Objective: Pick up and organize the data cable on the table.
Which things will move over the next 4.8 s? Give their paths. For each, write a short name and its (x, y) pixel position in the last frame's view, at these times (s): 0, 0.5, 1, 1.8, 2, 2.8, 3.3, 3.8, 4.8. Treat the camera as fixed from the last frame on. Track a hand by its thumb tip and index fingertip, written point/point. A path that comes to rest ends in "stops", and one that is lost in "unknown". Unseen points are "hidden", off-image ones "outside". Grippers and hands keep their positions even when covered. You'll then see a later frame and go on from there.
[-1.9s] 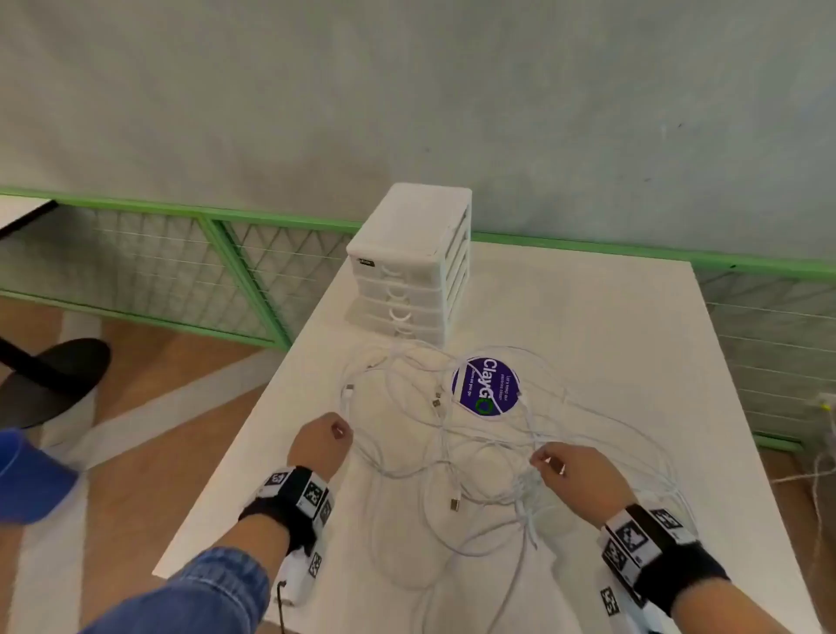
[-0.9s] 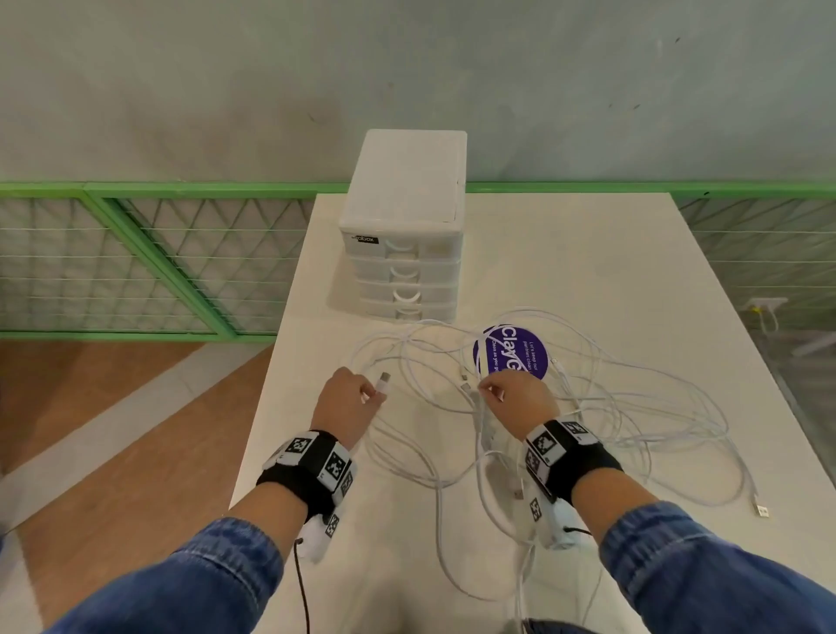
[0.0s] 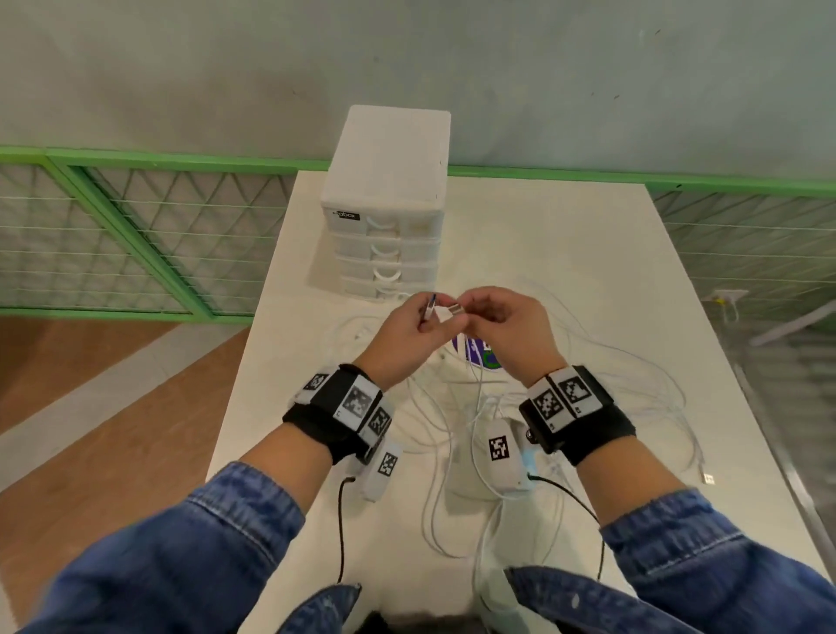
bunch of white data cables: (477, 405) (505, 421) (509, 425) (537, 431) (527, 418) (567, 420) (582, 412) (543, 400) (525, 397)
left hand: (460, 314)/(456, 308) (465, 336)/(461, 347) (471, 341)/(467, 353) (517, 349)/(518, 346) (532, 357)/(528, 360) (585, 350)/(579, 347) (584, 308)/(578, 306) (525, 300)/(512, 304) (521, 262)/(533, 282)
right hand: (458, 320)/(457, 307) (502, 392)/(491, 388) (491, 395)/(488, 392) (619, 385)/(613, 380) (674, 429)/(679, 415) (678, 384)/(671, 373) (615, 309)/(619, 305) (611, 252)/(611, 252) (498, 304)/(478, 294)

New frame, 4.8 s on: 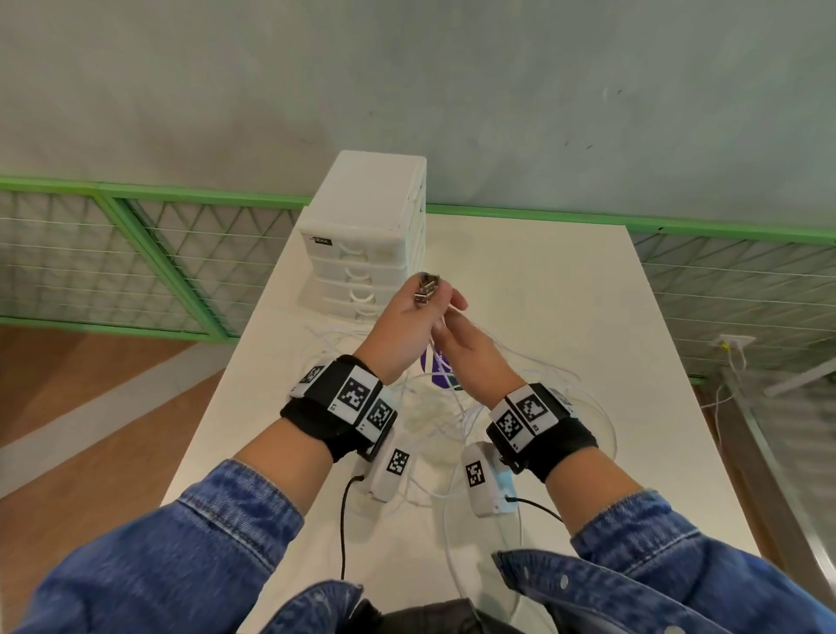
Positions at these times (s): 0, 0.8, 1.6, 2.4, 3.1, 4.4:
bunch of white data cables: (451, 405) (446, 397) (451, 395) (451, 375) (461, 390) (462, 394)
left hand: (447, 282)/(456, 299) (355, 231)/(359, 249) (446, 323)/(438, 342) (391, 278)/(382, 319) (447, 292)/(420, 330) (424, 289)/(400, 326)
right hand: (431, 319)/(420, 311) (433, 343)/(438, 353) (450, 326)/(441, 333) (498, 346)/(498, 349) (427, 381)/(423, 355) (466, 366)/(448, 374)

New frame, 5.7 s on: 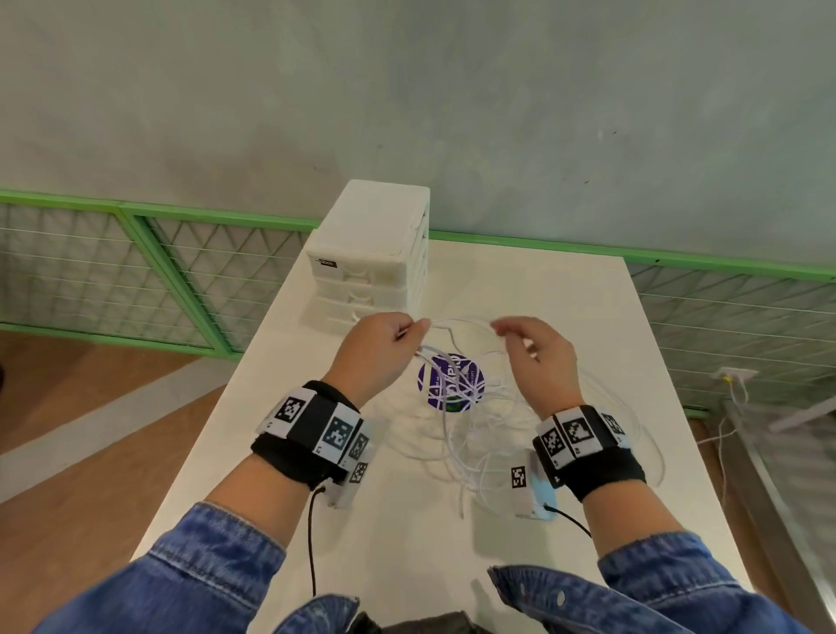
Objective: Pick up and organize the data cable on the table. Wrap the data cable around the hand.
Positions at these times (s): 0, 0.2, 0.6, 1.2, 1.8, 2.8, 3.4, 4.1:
bunch of white data cables: (464, 412) (462, 412) (465, 392) (453, 404) (437, 398) (453, 407) (446, 425) (433, 390)
left hand: (426, 316)/(399, 351) (445, 311)/(420, 345) (420, 331)/(410, 370) (438, 240)/(447, 292) (403, 234)/(409, 253) (424, 367)/(393, 374) (411, 360)/(402, 370) (365, 314)/(331, 333)
right hand: (508, 333)/(489, 321) (423, 351)/(418, 324) (457, 331)/(455, 328) (444, 354)/(437, 362) (426, 388)/(429, 389) (491, 349)/(483, 347) (491, 346)/(482, 324) (546, 349)/(534, 350)

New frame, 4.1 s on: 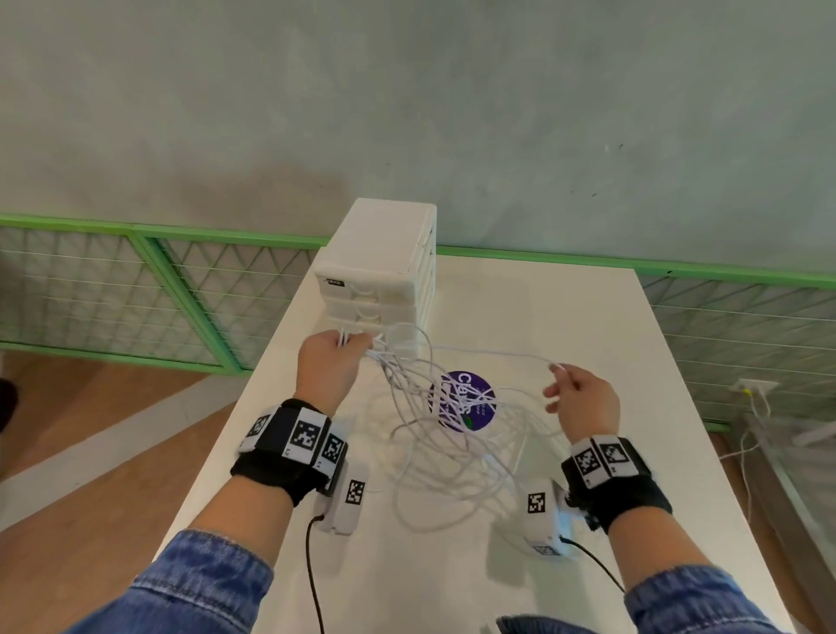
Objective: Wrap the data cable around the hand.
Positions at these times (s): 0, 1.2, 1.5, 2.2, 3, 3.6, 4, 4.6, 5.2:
bunch of white data cables: (444, 412) (460, 417) (450, 426) (470, 428) (476, 427) (462, 401) (460, 393) (464, 379) (472, 391)
left hand: (374, 335)/(339, 356) (441, 337)/(417, 360) (450, 367)/(440, 373) (457, 361)/(430, 378) (448, 367)/(429, 391) (396, 329)/(404, 352) (407, 316)/(417, 340) (449, 351)/(425, 347) (461, 373)/(433, 392)
right hand: (559, 367)/(547, 369) (451, 364)/(442, 360) (424, 403)/(430, 399) (449, 428)/(439, 379) (471, 406)/(473, 375) (496, 398)/(494, 416) (463, 416)/(466, 386) (501, 357)/(490, 363) (530, 337)/(512, 343)

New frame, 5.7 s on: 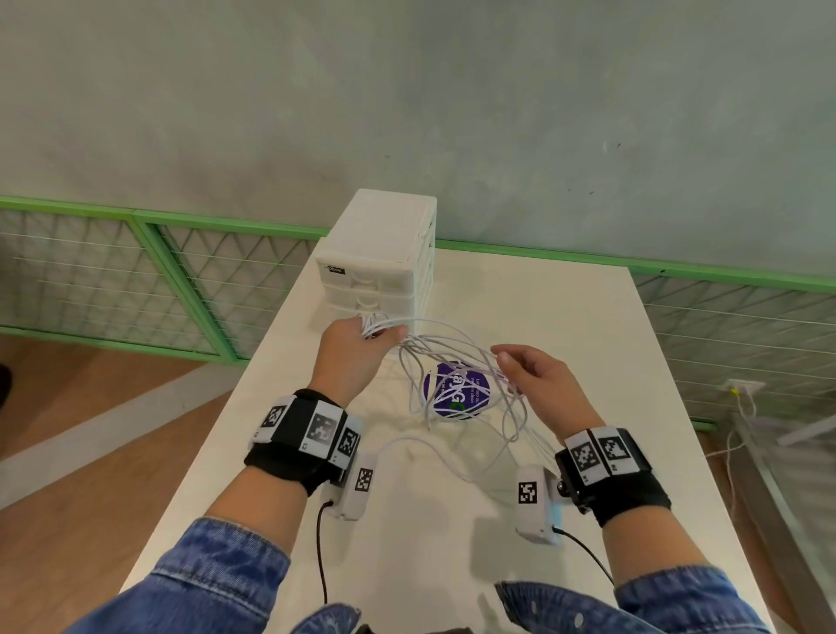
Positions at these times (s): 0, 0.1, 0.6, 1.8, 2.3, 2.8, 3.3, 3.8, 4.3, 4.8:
bunch of white data cables: (457, 379) (451, 378) (443, 370) (454, 373) (439, 371) (436, 376) (449, 369) (436, 363) (442, 362) (442, 359)
left hand: (404, 323)/(391, 339) (397, 321)/(383, 346) (386, 311)/(350, 339) (406, 312)/(395, 335) (381, 311)/(375, 335) (379, 320)/(352, 351) (405, 318)/(400, 331) (405, 307)/(403, 308) (406, 305)/(392, 329) (402, 312)/(395, 324)
right hand: (498, 354)/(491, 347) (492, 376)/(485, 359) (524, 366)/(524, 355) (513, 366)/(508, 366) (555, 373)/(550, 375) (587, 325)/(568, 327) (499, 340)/(506, 315) (446, 360)/(452, 356) (455, 357)/(451, 350) (464, 341)/(456, 344)

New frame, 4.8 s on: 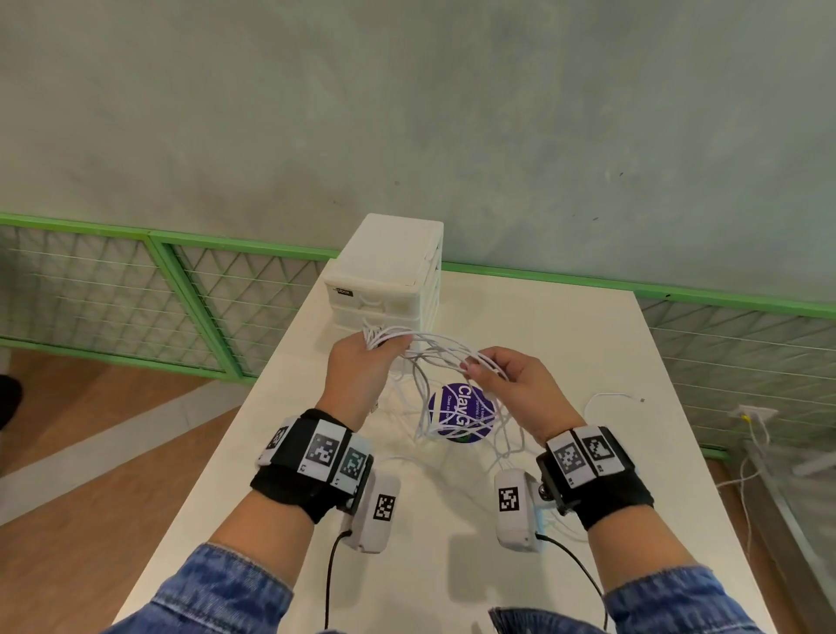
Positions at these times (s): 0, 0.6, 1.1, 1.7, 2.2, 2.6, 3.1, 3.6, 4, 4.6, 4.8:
bunch of white data cables: (447, 382) (462, 387) (483, 397) (477, 414) (470, 409) (463, 400) (471, 432) stops
left hand: (408, 335)/(401, 347) (432, 349)/(421, 364) (441, 352)/(423, 379) (440, 367)/(439, 334) (457, 372)/(479, 333) (437, 365)/(461, 352) (444, 393)/(480, 381) (433, 375)/(460, 353) (422, 379)/(437, 377) (454, 374)/(446, 390) (447, 372)/(439, 400)
right hand: (468, 365)/(461, 368) (490, 367)/(493, 361) (516, 372)/(517, 357) (493, 411)/(479, 398) (492, 371)/(473, 341) (484, 372)/(472, 340) (486, 373)/(469, 344) (482, 368)/(483, 356) (505, 362)/(504, 358) (488, 358)/(478, 353) (513, 349)/(505, 352)

